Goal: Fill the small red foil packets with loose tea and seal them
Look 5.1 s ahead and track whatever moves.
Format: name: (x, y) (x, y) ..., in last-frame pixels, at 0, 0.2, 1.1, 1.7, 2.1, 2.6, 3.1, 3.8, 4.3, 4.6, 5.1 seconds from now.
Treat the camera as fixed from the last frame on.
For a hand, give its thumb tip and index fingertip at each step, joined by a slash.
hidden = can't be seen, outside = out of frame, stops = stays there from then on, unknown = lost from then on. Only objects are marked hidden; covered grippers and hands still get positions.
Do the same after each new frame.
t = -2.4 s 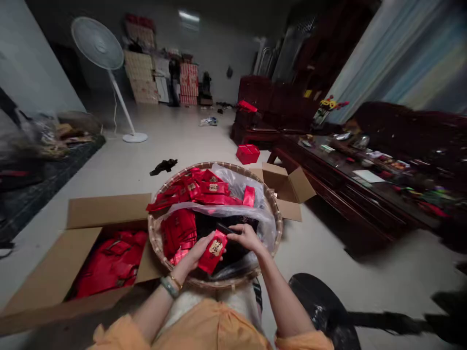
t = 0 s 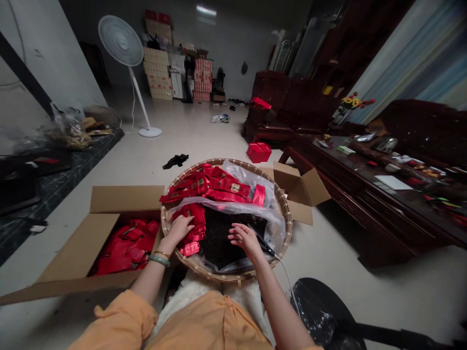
red foil packet with gold label: (189, 217) (189, 217) (217, 233) (219, 241) (220, 244) (221, 248) (219, 246) (224, 235) (224, 241) stops
left hand: (192, 225)/(194, 217) (190, 224)/(194, 218) (217, 228)/(219, 226) (221, 229)/(223, 230) (222, 232)/(225, 233) (224, 238)/(227, 238) (223, 236)/(224, 239) (222, 236)/(223, 227) (216, 246)/(227, 229) (217, 247)/(228, 230) (220, 250)/(229, 233)
right hand: (235, 227)/(233, 226) (231, 230)/(228, 230) (231, 228)/(229, 215) (232, 229)/(230, 222) (233, 231)/(230, 234) (232, 235)/(232, 238) (231, 241)/(231, 243) (232, 234)/(224, 234) (234, 234)/(224, 238) (232, 237)/(225, 235) (232, 234)/(221, 241)

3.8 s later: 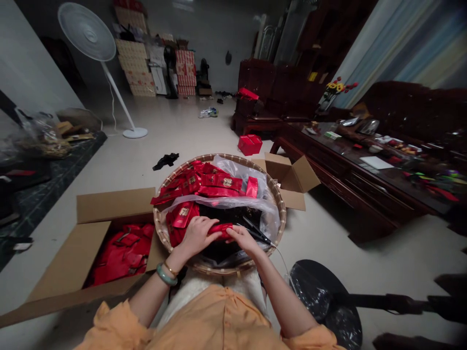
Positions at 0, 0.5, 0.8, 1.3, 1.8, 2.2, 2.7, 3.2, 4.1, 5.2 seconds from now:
red foil packet with gold label: (219, 231) (219, 237) (220, 237) (220, 238) (219, 238) (209, 228) (210, 227) (207, 232) (210, 230) (222, 230)
handful of dark loose tea: hidden hidden hidden hidden hidden hidden hidden hidden (232, 222) (231, 211)
left hand: (218, 233)/(218, 223) (213, 243)/(222, 225) (213, 244)/(223, 226) (217, 246)/(224, 228) (214, 245)/(219, 227) (208, 233)/(207, 216) (215, 229)/(210, 214) (201, 228)/(206, 221) (209, 224)/(211, 225) (223, 226)/(226, 224)

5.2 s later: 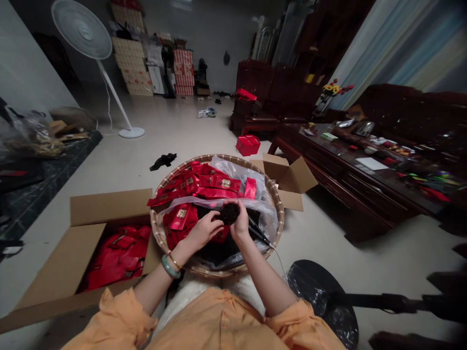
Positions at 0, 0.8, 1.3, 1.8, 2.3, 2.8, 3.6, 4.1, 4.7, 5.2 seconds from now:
left hand: (221, 227)/(225, 226) (222, 230)/(223, 228) (218, 228)/(221, 225) (217, 230)/(220, 229) (216, 229)/(219, 228) (213, 228)/(216, 228) (215, 228)/(219, 227) (215, 230)/(217, 229) (214, 236)/(218, 233) (223, 238)/(221, 233)
right hand: (238, 202)/(231, 203) (233, 202)/(222, 207) (229, 204)/(220, 209) (226, 208)/(216, 209) (234, 207)/(222, 206) (226, 238)/(222, 229) (225, 219)/(221, 214) (222, 227)/(217, 228) (219, 239)/(221, 234) (224, 222)/(224, 224)

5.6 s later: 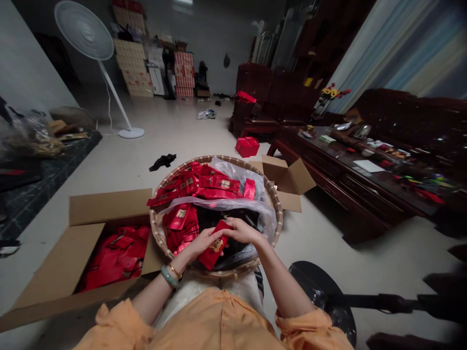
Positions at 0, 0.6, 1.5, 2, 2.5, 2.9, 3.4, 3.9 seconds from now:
red foil packet with gold label: (215, 245) (218, 240) (220, 246) (216, 246) (217, 256) (219, 248) stops
black corded handheld heat sealer: (252, 224) (252, 224) (256, 231) (252, 225) (233, 231) (236, 227) stops
left hand: (223, 232)/(225, 235) (221, 226)/(223, 227) (228, 236)/(228, 232) (226, 237)/(224, 232) (231, 243)/(229, 240) (231, 241)/(229, 240) (216, 224)/(229, 240) (216, 224)/(229, 242)
right hand: (221, 231)/(225, 239) (223, 227)/(223, 222) (239, 221)/(239, 217) (241, 228)/(242, 215) (223, 235)/(221, 228) (225, 228)/(224, 222) stops

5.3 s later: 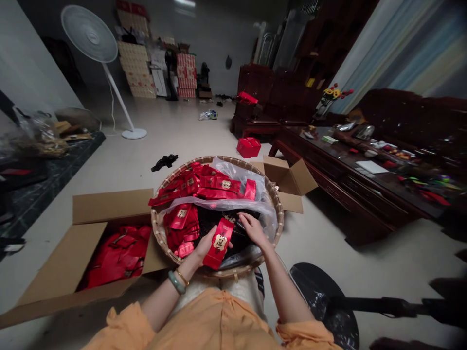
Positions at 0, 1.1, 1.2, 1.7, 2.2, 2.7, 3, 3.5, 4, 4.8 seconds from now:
red foil packet with gold label: (220, 243) (240, 185) stops
red foil packet with gold label: (180, 217) (180, 217) (180, 217) (208, 226) (217, 236) (221, 237) (216, 238) (218, 241) (217, 245) (217, 240)
left hand: (217, 225)/(230, 245) (188, 219)/(184, 212) (184, 222)/(179, 214) (206, 227)/(202, 225) (212, 234)/(215, 233) (215, 237)/(218, 234) (212, 234)/(209, 224) (213, 237)/(215, 228) (214, 239)/(216, 230) (205, 228)/(211, 229)
right hand: (238, 220)/(236, 218) (247, 198)/(246, 198) (242, 203)/(243, 200) (211, 232)/(210, 226) (231, 224)/(227, 213) (229, 227)/(228, 214) (226, 232)/(226, 217) (227, 232)/(225, 220) (224, 230)/(219, 230) (225, 236)/(220, 240)

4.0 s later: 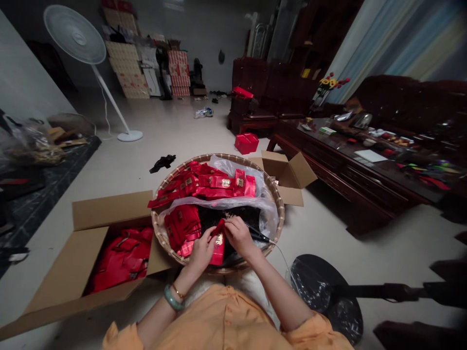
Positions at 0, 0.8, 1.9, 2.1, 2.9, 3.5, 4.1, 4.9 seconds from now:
red foil packet with gold label: (218, 243) (217, 238) (218, 233) (215, 233) (205, 233) (198, 242) (198, 247) (207, 228)
left hand: (215, 237)/(217, 228) (206, 227)/(212, 228) (212, 237)/(217, 222) (210, 239)/(215, 223) (208, 235)/(203, 220) (194, 232)/(195, 230) (198, 239)/(197, 243) (206, 223)/(208, 222)
right hand: (225, 227)/(220, 228) (225, 233)/(221, 237) (221, 225)/(217, 222) unknown

